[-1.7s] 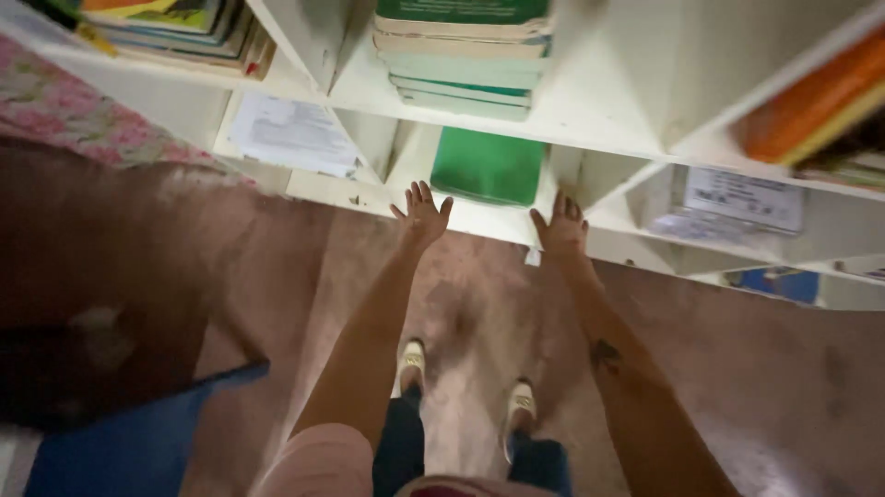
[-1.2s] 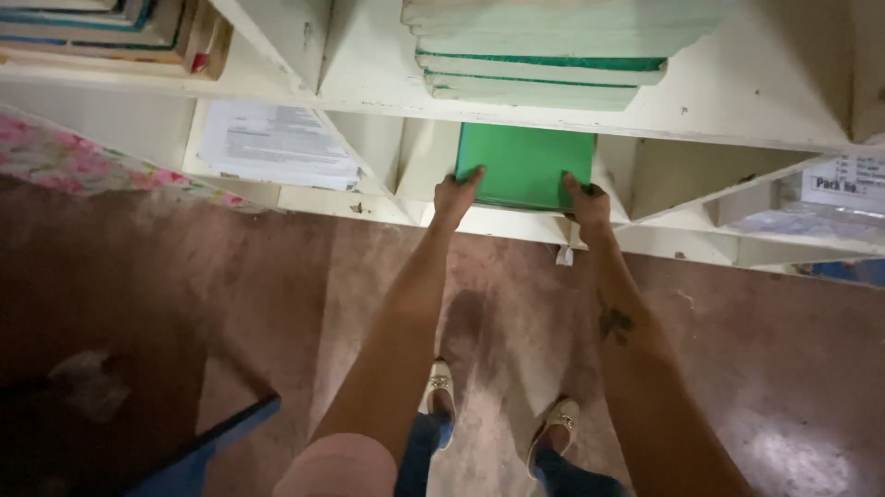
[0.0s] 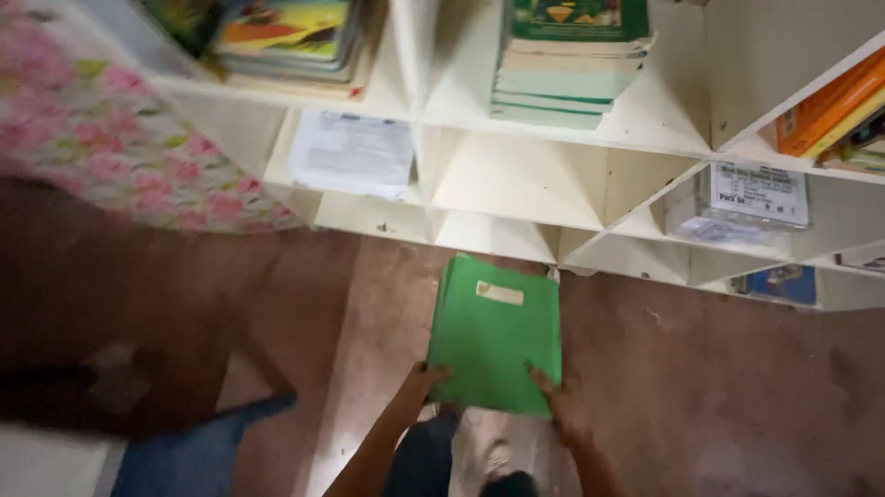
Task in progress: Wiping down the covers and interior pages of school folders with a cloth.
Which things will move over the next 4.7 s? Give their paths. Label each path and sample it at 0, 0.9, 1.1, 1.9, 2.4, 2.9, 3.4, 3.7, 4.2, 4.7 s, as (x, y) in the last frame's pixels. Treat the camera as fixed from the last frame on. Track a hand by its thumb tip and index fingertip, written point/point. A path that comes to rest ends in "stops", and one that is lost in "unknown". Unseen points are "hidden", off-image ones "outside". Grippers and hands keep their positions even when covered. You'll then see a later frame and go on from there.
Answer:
green folder with label: (498, 335) outside outside outside outside outside stops
stack of green folders: (495, 338) outside outside outside outside outside stops
left hand: (444, 370)/(446, 369) outside outside outside outside outside outside outside outside outside
right hand: (541, 391)/(532, 365) outside/(439, 490) outside outside outside (69, 425)/(88, 397) (27, 346)/(33, 318) outside outside (83, 385)/(131, 343)

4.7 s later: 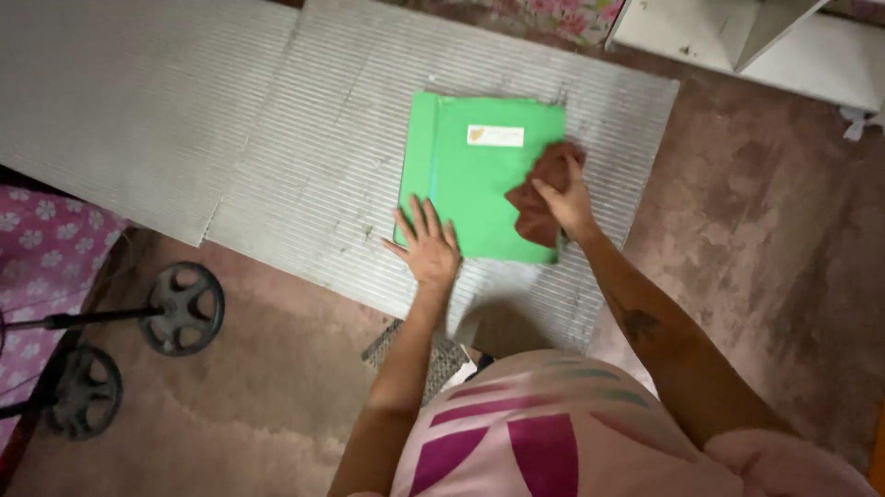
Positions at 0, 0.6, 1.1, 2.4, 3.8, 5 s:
brown cloth: (545, 193) (577, 137) (485, 219) (538, 159) (561, 305) (495, 281)
green folder with label: (495, 177) (470, 131) (457, 177) (485, 212) (418, 226) (466, 200)
left hand: (453, 224)/(430, 198) (486, 216)/(495, 228) (456, 262)/(457, 271) (447, 205)/(437, 183) (483, 276)/(468, 248) (443, 284)/(435, 249)
right hand: (532, 181)/(563, 150) (585, 127)/(607, 82) (474, 255)/(469, 214) (525, 165)/(543, 134) (552, 269)/(571, 248) (472, 288)/(472, 263)

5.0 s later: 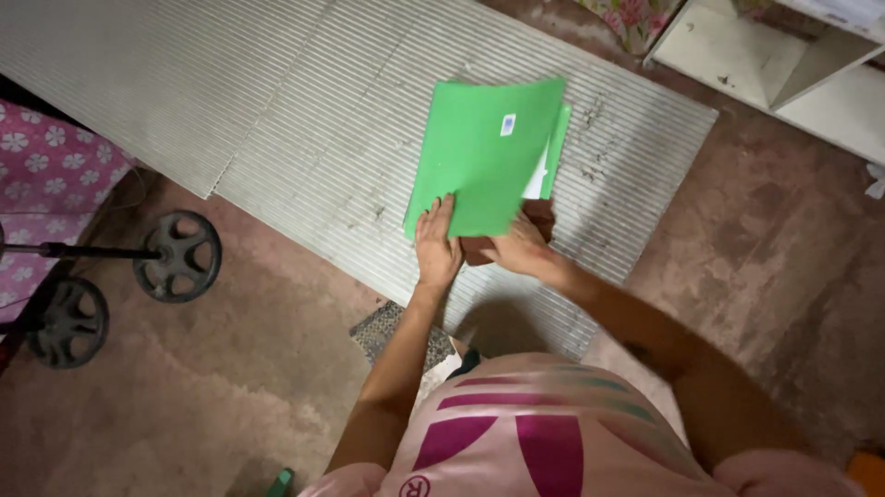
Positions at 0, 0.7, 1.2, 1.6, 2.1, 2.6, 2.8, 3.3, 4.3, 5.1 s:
brown cloth: (509, 232) (535, 162) (575, 238) (547, 202) (539, 123) (543, 138) (590, 198) (554, 228) (630, 202) (669, 189)
green folder with label: (487, 159) (472, 155) (501, 175) (510, 179) (510, 179) (515, 191) (522, 191) (509, 175) (582, 194) (602, 128)
left hand: (452, 235)/(451, 198) (454, 233)/(449, 207) (517, 274)/(501, 211) (467, 206)/(444, 182) (458, 206)/(440, 182) (455, 207)/(435, 185) (460, 209)/(443, 190) (441, 192)/(426, 181) (589, 256)/(594, 247) (467, 191)/(482, 208)
right hand: (477, 246)/(481, 223) (487, 139)/(513, 103) (557, 249)/(571, 215) (528, 216)/(536, 201) (495, 128)/(519, 97) (502, 137)/(521, 102) (568, 190)/(597, 174) (530, 214)/(559, 200) (601, 191)/(622, 189) (652, 161)/(656, 168)

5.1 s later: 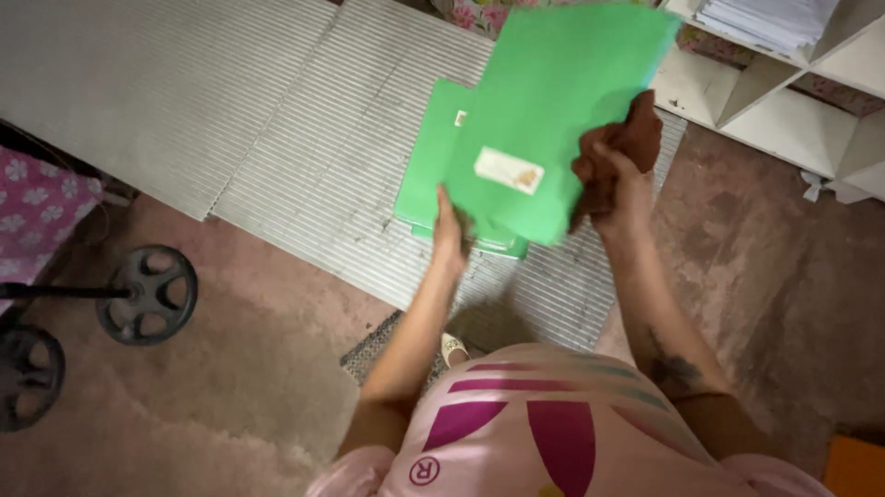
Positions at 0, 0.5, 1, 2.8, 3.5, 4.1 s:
brown cloth: (615, 159) (621, 208) (595, 166) (483, 190) (562, 75) (507, 151)
green folder with label: (556, 117) (501, 112) (537, 203) (490, 181) stops
left hand: (444, 179)/(459, 202) (437, 152)/(422, 131) (500, 196)/(516, 176) (429, 200)/(418, 175) (432, 189)/(420, 176) (437, 191)/(426, 178)
right hand: (598, 134)/(603, 144) (645, 193)/(668, 191) (579, 201)/(602, 123) (452, 209)/(447, 180) (589, 23)/(580, 12) (483, 172)/(489, 146)

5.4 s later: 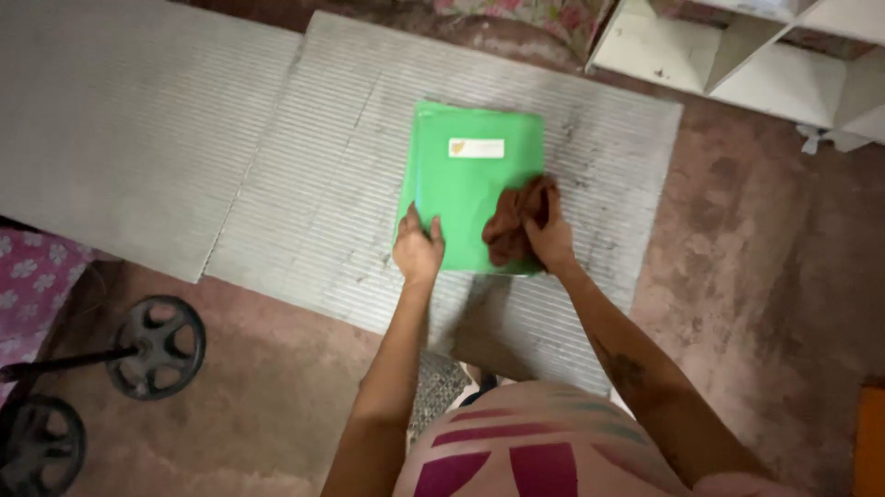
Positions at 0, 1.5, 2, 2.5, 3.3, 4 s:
brown cloth: (517, 224) (500, 239) (500, 174) (479, 166) (508, 184) (495, 246)
green folder with label: (477, 188) (630, 205) stops
left hand: (438, 217)/(415, 201) (436, 250)/(408, 244) (448, 251)/(423, 240) stops
right hand: (524, 215)/(550, 187) (500, 258)/(496, 222) (481, 180)/(489, 149) (461, 173)/(461, 146) (492, 196)/(500, 170) (486, 261)/(479, 236)

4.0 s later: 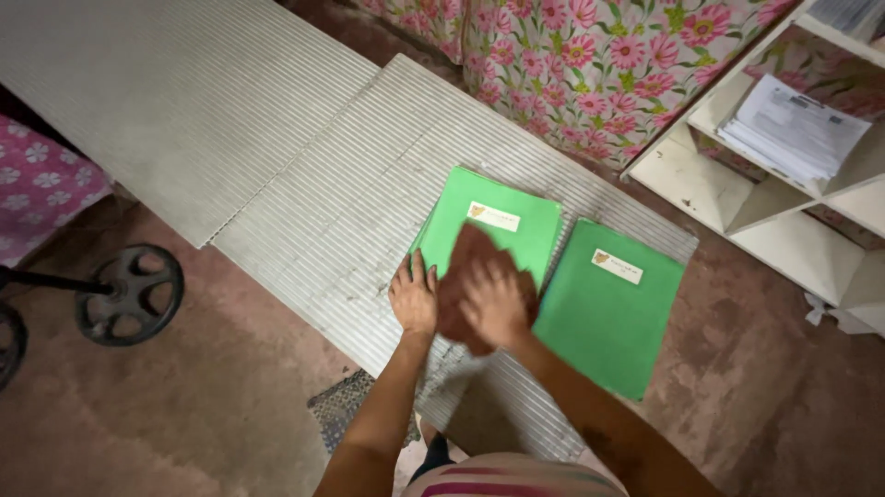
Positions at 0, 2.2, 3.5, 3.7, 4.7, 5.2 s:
brown cloth: (483, 287) (483, 281) (567, 326) (568, 313) (492, 351) (487, 309)
green folder with label: (487, 243) (486, 235) (529, 273) (530, 266) (516, 274) (501, 254)
left hand: (435, 269)/(419, 252) (441, 296)/(440, 284) (509, 367)/(496, 300) (523, 352)/(526, 306) (467, 253)/(446, 248) (451, 235)/(437, 214)
right hand: (469, 297)/(471, 272) (456, 293)/(454, 264) (573, 293)/(569, 305) (555, 289)/(560, 293) (484, 341)/(492, 310) (479, 352)/(468, 313)

